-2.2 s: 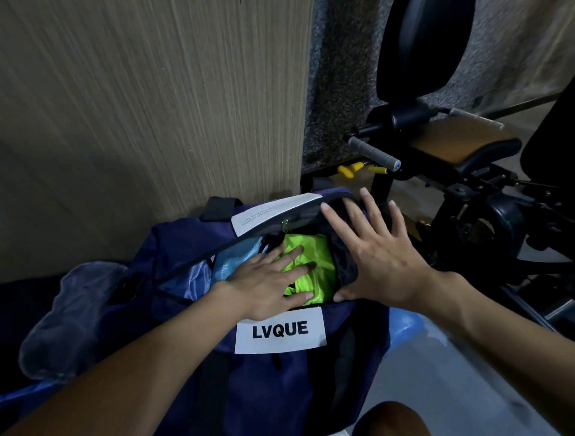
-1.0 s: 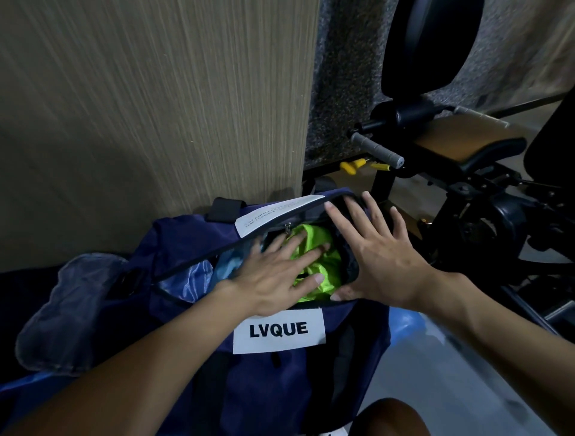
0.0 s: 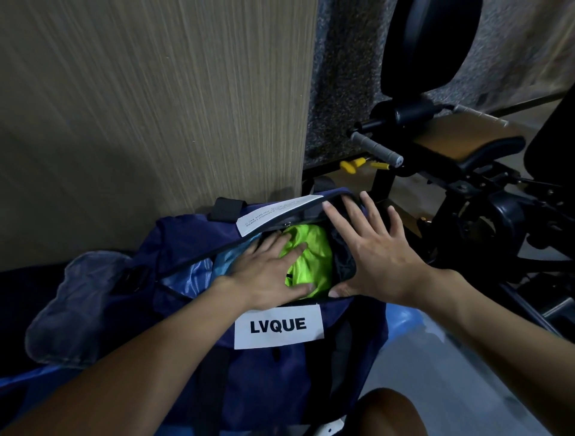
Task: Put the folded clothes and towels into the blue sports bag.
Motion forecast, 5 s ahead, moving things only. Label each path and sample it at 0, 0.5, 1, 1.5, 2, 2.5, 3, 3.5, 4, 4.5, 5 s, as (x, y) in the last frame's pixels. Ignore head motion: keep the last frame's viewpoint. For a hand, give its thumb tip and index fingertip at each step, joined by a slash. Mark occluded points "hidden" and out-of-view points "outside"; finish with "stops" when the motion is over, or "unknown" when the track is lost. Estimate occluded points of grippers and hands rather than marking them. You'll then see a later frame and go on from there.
navy blue sports bag: (265, 322) (245, 360) (194, 323) (256, 262) (308, 281) stops
neon green garment: (307, 259) (302, 271) stops
black folded garment: (22, 306) (22, 306) (22, 306) (22, 306) (30, 317) (22, 318) (24, 319) (21, 318) (24, 318) outside outside
left hand: (312, 284)/(305, 239) (272, 306)/(267, 319) outside outside outside outside outside outside outside outside outside
right hand: (325, 295)/(332, 197) (296, 288)/(285, 214) (6, 360)/(3, 315) (83, 301)/(92, 297) (80, 278)/(97, 252) (57, 292)/(80, 264) (70, 292)/(87, 276) (64, 276)/(72, 269) (75, 280)/(92, 271) (7, 316)/(5, 286) (34, 321)/(42, 314)

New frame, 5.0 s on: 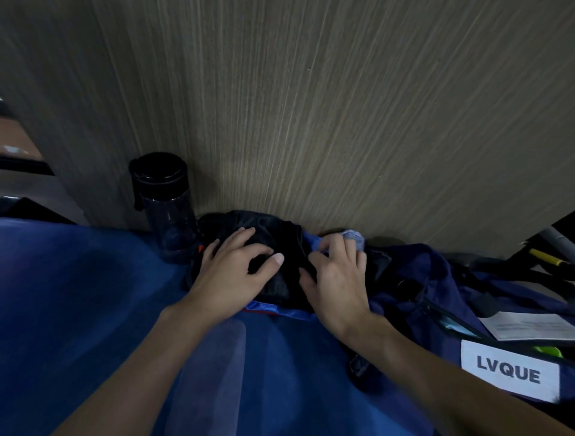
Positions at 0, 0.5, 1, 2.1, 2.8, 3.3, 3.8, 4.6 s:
navy blue sports bag: (467, 351) (467, 351) (467, 351) (467, 351) (467, 351) (467, 351) (407, 357) (412, 359)
black folded garment: (274, 256) (258, 260) (256, 253) (502, 316) outside outside outside outside
left hand: (278, 256)/(278, 252) (263, 239)/(268, 251) (240, 228)/(242, 235) (400, 284)/(397, 237) outside outside (492, 349)/(493, 327) (512, 290)/(507, 271)
right hand: (304, 272)/(314, 270) (268, 252)/(263, 256) (270, 244)/(292, 224) (430, 238)/(439, 222) outside outside outside outside

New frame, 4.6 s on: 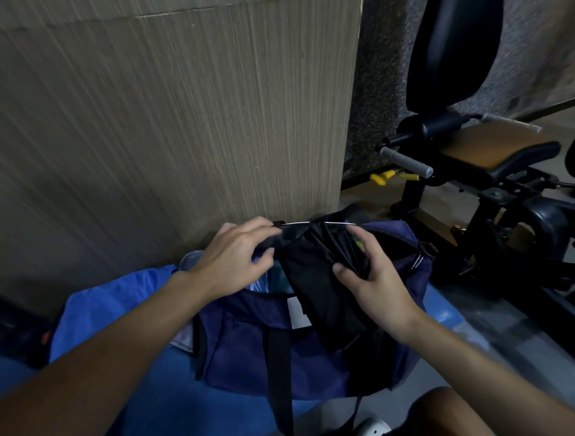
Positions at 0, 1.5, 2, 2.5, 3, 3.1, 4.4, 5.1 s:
navy blue sports bag: (305, 324) (312, 302) (312, 301) (309, 303) (309, 304) (309, 305) (306, 310) (299, 284)
black folded garment: (325, 283) (261, 253) (258, 251) (254, 253) (250, 255) (248, 254) (246, 266) (252, 281)
left hand: (272, 249)/(279, 232) (242, 264)/(253, 190) (233, 263)/(246, 188) (233, 265)/(245, 191) (236, 266)/(245, 193) (233, 265)/(245, 193) (229, 279)/(243, 206) (89, 338)/(104, 317)
right hand: (334, 265)/(342, 226) (269, 246)/(287, 222) (254, 258)/(280, 237) (250, 268)/(261, 233) (239, 270)/(253, 239) (237, 266)/(252, 246) (241, 292)/(250, 242) (109, 340)/(108, 331)

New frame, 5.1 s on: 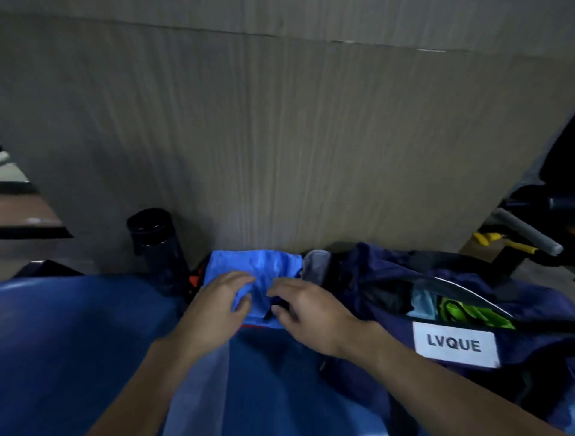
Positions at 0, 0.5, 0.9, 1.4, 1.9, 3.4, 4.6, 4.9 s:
shiny royal blue garment: (254, 283) (257, 288) (253, 288) (250, 285) (235, 283) (333, 282) (522, 355) (526, 364)
left hand: (250, 295)/(253, 281) (235, 292)/(242, 284) (238, 297)/(242, 283) (245, 261)/(242, 248) (230, 275)/(208, 244) (321, 283)/(324, 248) (501, 332)/(543, 260) (516, 333)/(527, 262)
right hand: (275, 304)/(269, 296) (280, 265)/(289, 245) (279, 262)/(283, 254) (248, 249)/(255, 240) (246, 253)/(248, 237) (345, 259)/(374, 212) (511, 344)/(503, 301) (515, 352)/(525, 297)

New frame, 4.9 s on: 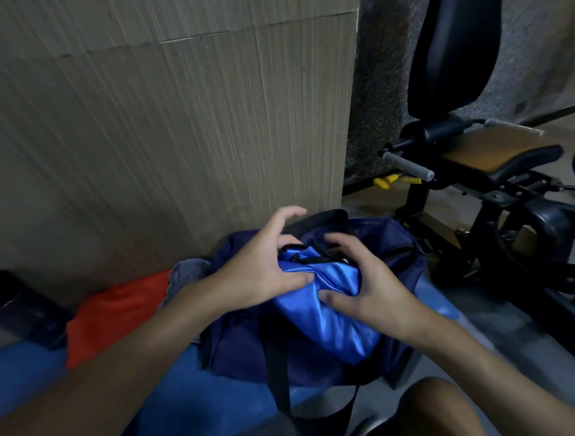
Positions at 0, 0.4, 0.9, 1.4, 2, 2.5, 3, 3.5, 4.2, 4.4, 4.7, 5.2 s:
navy blue sports bag: (301, 337) (301, 337) (310, 316) (301, 308) (306, 300) (307, 303) (309, 301) (310, 305) (310, 308) (313, 309) (335, 287) (335, 287)
shiny royal blue garment: (322, 301) (364, 292) (369, 295) (328, 288) (304, 259) (300, 259) (291, 256) (294, 256) (294, 260) (303, 266) stops
left hand: (313, 277)/(310, 213) (307, 284)/(307, 241) (299, 268)/(302, 257) (301, 230)/(307, 215) (294, 186)/(303, 177) (292, 193)/(302, 184) (294, 203)/(302, 186) (292, 211)/(301, 189) (287, 235)/(295, 201) (262, 241)/(275, 215) (160, 286)/(177, 269) (109, 333)/(118, 302)
right hand: (321, 293)/(320, 243) (369, 277)/(372, 236) (376, 280)/(387, 235) (339, 274)/(352, 237) (316, 243)/(333, 223) (310, 249)/(322, 225) (278, 255)/(288, 233) (280, 269)/(286, 241) (285, 271)/(291, 243) (265, 272)/(274, 262) (184, 298)/(186, 295) (127, 319)/(144, 308)

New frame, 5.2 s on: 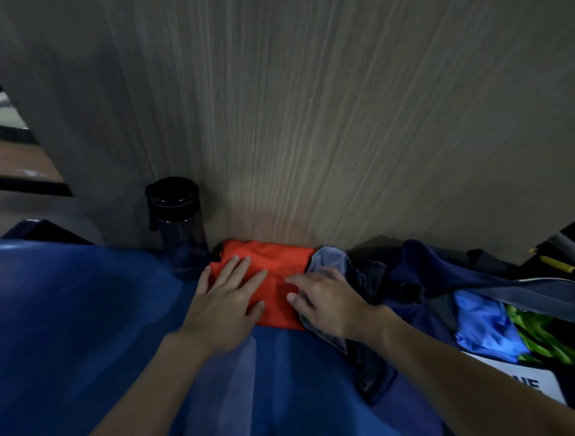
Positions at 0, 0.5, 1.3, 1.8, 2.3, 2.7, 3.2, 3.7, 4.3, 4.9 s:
navy blue sports bag: (476, 351) (476, 351) (476, 351) (476, 351) (476, 351) (476, 351) (476, 351) (476, 351) (476, 351) (438, 370)
orange-red folded cloth: (268, 283) (268, 283) (277, 284) (276, 282) (255, 281) (258, 278) (257, 269) (473, 292) outside outside
left hand: (266, 299)/(265, 262) (264, 297)/(262, 260) (270, 295)/(264, 257) (268, 291)/(263, 256) (266, 269)/(244, 229) (255, 279)/(223, 227) (242, 265)/(227, 219) (453, 305)/(395, 188) outside outside
right hand: (288, 293)/(285, 282) (314, 284)/(327, 296) (322, 266)/(326, 257) (290, 253)/(294, 227) (255, 238)/(261, 225) (266, 268)/(281, 244) (256, 252)/(267, 243) (415, 236)/(414, 219) outside outside

